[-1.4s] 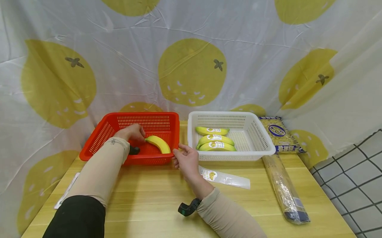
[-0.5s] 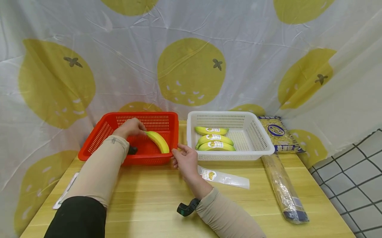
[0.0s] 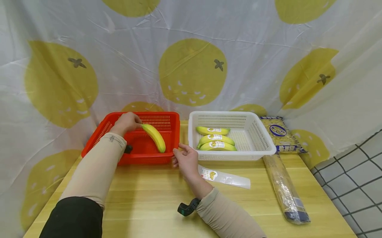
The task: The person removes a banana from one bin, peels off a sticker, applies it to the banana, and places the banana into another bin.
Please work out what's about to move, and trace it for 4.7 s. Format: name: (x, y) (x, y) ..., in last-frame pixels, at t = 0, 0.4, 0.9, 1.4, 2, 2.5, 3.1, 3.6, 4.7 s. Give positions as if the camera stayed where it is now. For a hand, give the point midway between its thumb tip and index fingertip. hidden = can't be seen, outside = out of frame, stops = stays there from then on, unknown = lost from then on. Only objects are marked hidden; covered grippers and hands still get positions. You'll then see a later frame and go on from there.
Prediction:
yellow banana: (155, 135) (151, 129) (154, 121) (177, 151) (183, 174) (187, 187) (188, 203) (191, 198) (189, 197)
banana label sticker: (209, 175) (209, 175) (209, 175) (209, 175) (209, 174) (209, 174) (210, 175) (210, 175) (190, 174)
white sticker backing strip: (220, 177) (220, 177) (222, 179) (211, 175) (211, 174) (211, 174) (212, 175) (211, 175) (190, 173)
left hand: (137, 126) (132, 117) (130, 114) (148, 150) (157, 173) (161, 186) (167, 193) (172, 198) (181, 186)
right hand: (170, 147) (172, 150) (189, 163) (211, 168) (211, 170) (215, 168) (216, 172) (213, 176) (193, 176)

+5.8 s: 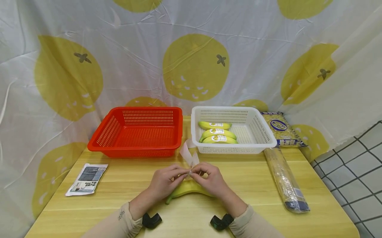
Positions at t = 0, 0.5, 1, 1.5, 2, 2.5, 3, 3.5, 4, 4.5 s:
banana label sticker: (190, 169) (184, 166) (186, 169) (186, 170) (190, 172) (192, 175) (192, 179) (192, 184) (190, 184) (192, 180)
white sticker backing strip: (190, 161) (192, 166) (200, 158) (201, 157) (197, 165) stops
left hand: (184, 175) (179, 173) (178, 174) (177, 173) (180, 177) (181, 180) (180, 176) (182, 184) stops
right hand: (187, 176) (193, 170) (209, 163) (212, 162) (203, 163) (195, 172) (194, 176) (193, 182) (192, 184) (189, 181)

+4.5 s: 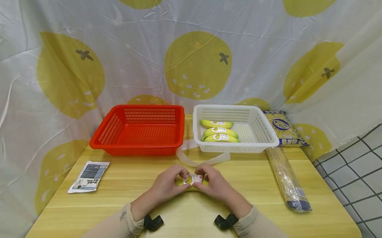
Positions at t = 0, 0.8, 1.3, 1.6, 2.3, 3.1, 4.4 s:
yellow banana: (192, 182) (193, 184) (193, 184) (193, 183) (193, 185) (224, 189) (222, 133)
banana label sticker: (193, 179) (193, 180) (193, 181) (193, 181) (194, 182) (224, 186) (223, 131)
left hand: (183, 183) (186, 183) (188, 182) (187, 182) (185, 184) (192, 150) (196, 143)
right hand: (190, 180) (193, 182) (190, 183) (191, 184) (196, 187) (230, 189) (234, 137)

